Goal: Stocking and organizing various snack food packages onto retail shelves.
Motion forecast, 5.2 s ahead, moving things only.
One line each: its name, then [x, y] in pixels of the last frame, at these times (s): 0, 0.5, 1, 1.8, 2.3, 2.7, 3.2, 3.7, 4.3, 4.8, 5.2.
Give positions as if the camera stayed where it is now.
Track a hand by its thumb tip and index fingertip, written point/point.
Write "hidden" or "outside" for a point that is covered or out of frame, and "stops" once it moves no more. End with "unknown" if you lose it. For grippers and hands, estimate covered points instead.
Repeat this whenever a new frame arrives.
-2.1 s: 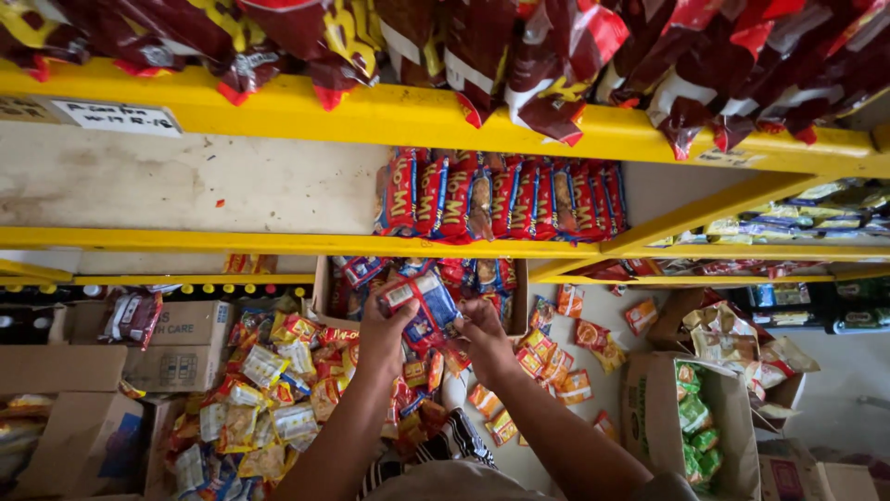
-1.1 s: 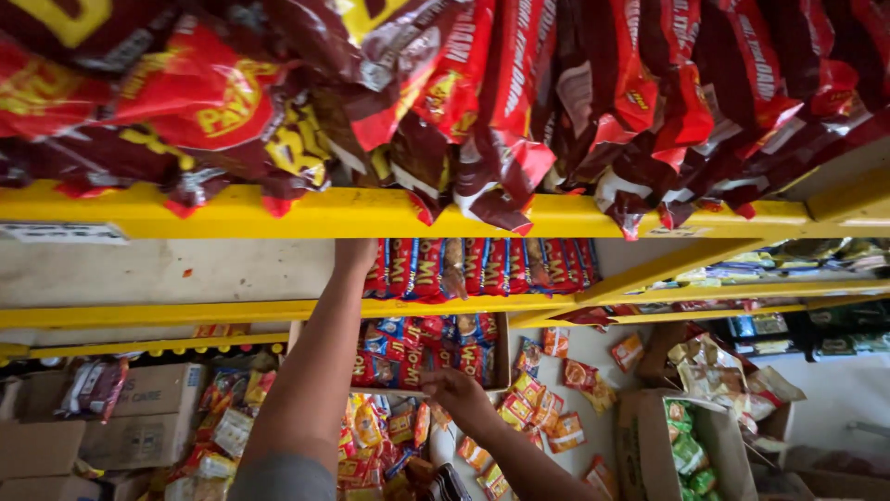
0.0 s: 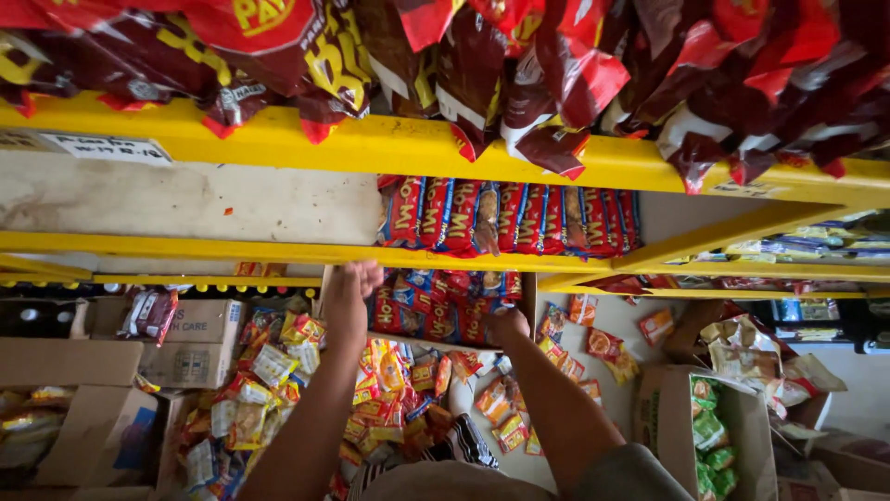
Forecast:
red and blue Ho-Mi noodle packet: [480, 323] [500, 358] [573, 257] hidden hidden hidden hidden hidden hidden hidden hidden
red and blue Ho-Mi noodle packet: hidden hidden hidden hidden hidden hidden hidden hidden [594, 292] [639, 243] [649, 239]
left hand: [349, 266]/[371, 266] [480, 352]/[469, 333] [535, 295]/[509, 263] [376, 349]/[370, 333] [292, 422]/[295, 410] [289, 437]/[294, 427] [406, 307]/[411, 305] [457, 272]/[451, 271] [575, 321]/[547, 276] [618, 201]/[612, 180] [650, 213]/[646, 212]
right hand: [488, 330]/[496, 314] [510, 354]/[522, 344] [585, 275]/[612, 230] [608, 163]/[636, 136] [610, 165]/[631, 133] [592, 167]/[605, 135] [542, 274]/[541, 273] [505, 344]/[501, 338] [578, 318]/[581, 301] [612, 252]/[619, 274] [632, 267]/[643, 254]

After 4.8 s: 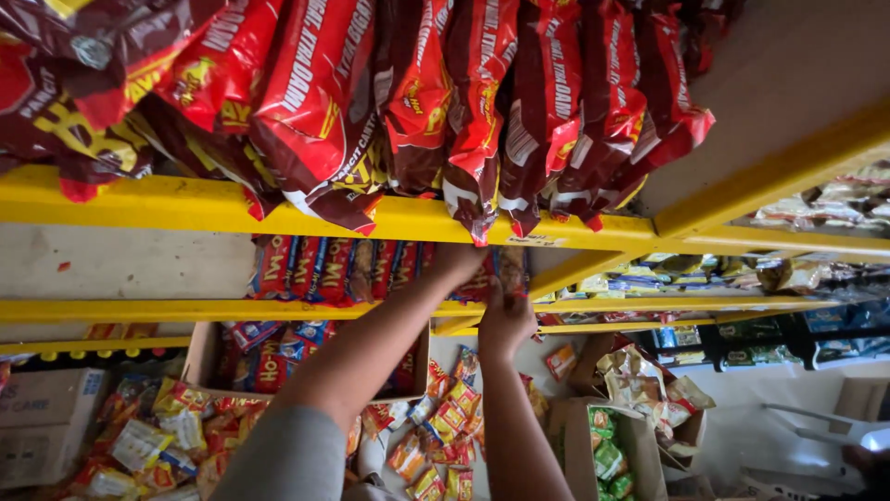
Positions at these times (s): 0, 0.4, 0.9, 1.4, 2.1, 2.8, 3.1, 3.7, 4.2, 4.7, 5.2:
red and blue Ho-Mi noodle packet: hidden hidden hidden hidden hidden [384, 376] [464, 268] [472, 266] [466, 273] [467, 261] [467, 261]
red and blue Ho-Mi noodle packet: hidden hidden hidden hidden hidden hidden hidden hidden [403, 361] [405, 338] [393, 356]
left hand: [493, 237]/[488, 218] [519, 246]/[518, 246] [510, 253]/[497, 236] [327, 336]/[312, 328] [328, 304]/[318, 299] [367, 402]/[352, 393] [430, 313]/[428, 272] [441, 309]/[455, 272] [387, 354]/[390, 359] [406, 326]/[392, 309] [386, 373]/[393, 365]
right hand: [491, 282]/[499, 301] [508, 294]/[518, 282] [496, 315]/[523, 291] [417, 374]/[413, 364] [400, 381]/[398, 373] [397, 361]/[401, 356] [467, 268]/[494, 240] [458, 253]/[466, 226] [449, 279]/[456, 245] [443, 336]/[441, 330] [412, 361]/[413, 324]

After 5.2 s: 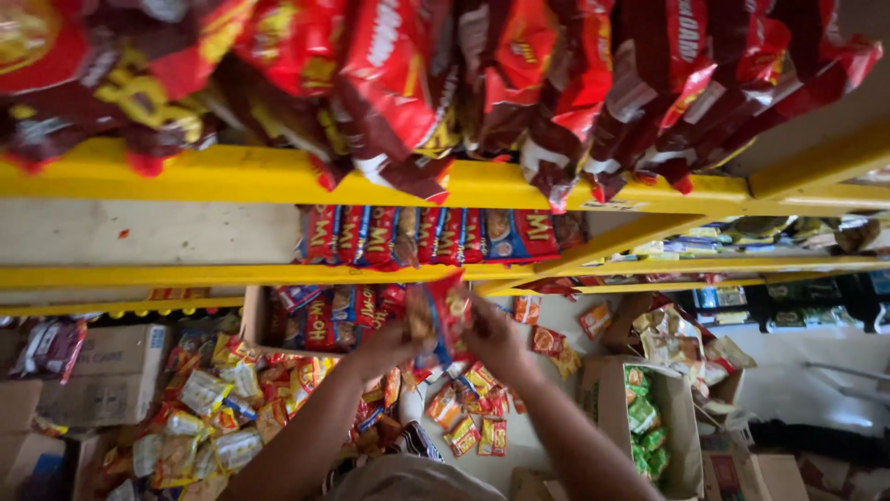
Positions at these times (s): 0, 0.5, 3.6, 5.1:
left hand: [433, 339]/[439, 330] [524, 221]/[501, 176] [272, 439]/[269, 415] [515, 180]/[510, 169]
right hand: [459, 328]/[461, 290] [526, 140]/[529, 126] [405, 345]/[393, 342] [508, 175]/[514, 161]

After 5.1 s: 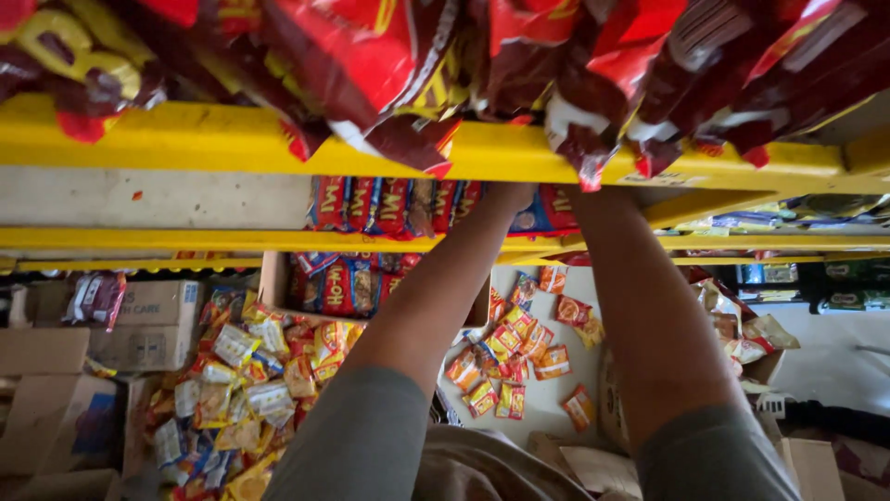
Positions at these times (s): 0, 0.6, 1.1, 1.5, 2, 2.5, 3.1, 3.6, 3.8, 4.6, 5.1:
red and blue Ho-Mi noodle packet: hidden hidden [428, 302] [427, 322] hidden hidden [506, 198] stops
red and blue Ho-Mi noodle packet: hidden hidden hidden hidden hidden hidden [401, 271] [395, 273] [409, 275] [444, 196] hidden
left hand: [542, 139]/[535, 126] [435, 287]/[428, 308] [415, 323]/[406, 328] [433, 308]/[426, 300] [491, 221]/[492, 176] [505, 223]/[501, 177] [410, 330]/[411, 324] [384, 343]/[382, 329] [359, 300]/[370, 308] [421, 187]/[402, 155] [520, 224]/[487, 147]
right hand: [536, 136]/[543, 119] [463, 291]/[457, 291] [445, 307]/[440, 301] [434, 346]/[425, 329] [510, 186]/[529, 153] [513, 171]/[519, 154] [441, 289]/[435, 281] [411, 292]/[411, 286] [411, 305]/[407, 295] [473, 184]/[477, 173] [486, 114]/[490, 109]

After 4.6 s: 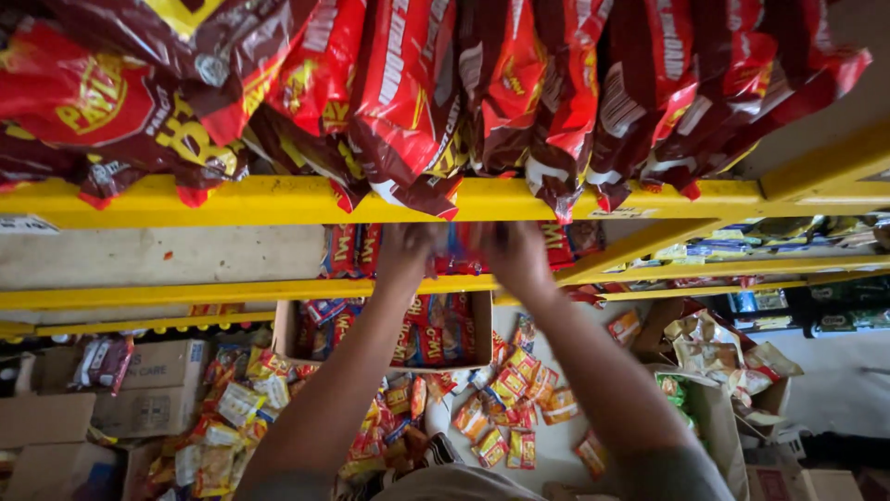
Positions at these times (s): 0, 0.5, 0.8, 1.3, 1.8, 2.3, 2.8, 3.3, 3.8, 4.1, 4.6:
red and blue Ho-Mi noodle packet: hidden hidden hidden hidden [414, 347] [404, 340] [419, 326] [455, 277] [474, 240] [485, 241] [505, 243]
left hand: [438, 236]/[421, 210] [530, 269]/[496, 201] [524, 252]/[494, 211] [480, 262]/[480, 250] [407, 370]/[399, 377] [399, 373]/[391, 380] [388, 330]/[375, 316] [445, 270]/[437, 243] [478, 267]/[462, 212] [472, 250]/[463, 213] [485, 223]/[478, 198]
right hand: [485, 233]/[488, 224] [494, 173]/[497, 169] [489, 173]/[494, 170] [464, 200]/[473, 201] [450, 359]/[454, 362] [405, 354]/[410, 345] [430, 346]/[428, 325] [469, 294]/[480, 252] [479, 212]/[497, 194] [476, 207]/[485, 192] [525, 244]/[545, 218]

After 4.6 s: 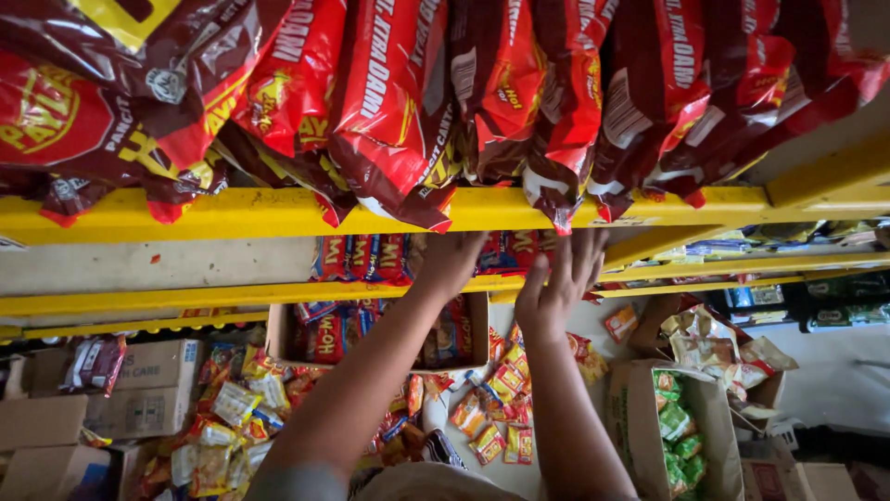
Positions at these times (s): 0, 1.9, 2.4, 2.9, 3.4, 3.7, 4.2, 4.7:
red and blue Ho-Mi noodle packet: hidden [440, 345] [405, 355] hidden hidden hidden hidden hidden
left hand: [485, 233]/[477, 207] [394, 390]/[389, 375] [390, 372]/[389, 367] [444, 218]/[442, 209] [456, 213]/[461, 204] [461, 239]/[459, 223] [383, 324]/[389, 313] [345, 417]/[342, 404]
right hand: [527, 255]/[546, 229] [438, 338]/[440, 329] [419, 367]/[426, 336] [455, 209]/[459, 194] [466, 173]/[470, 159] [467, 174]/[471, 160] [452, 287]/[452, 287] [441, 340]/[441, 332]

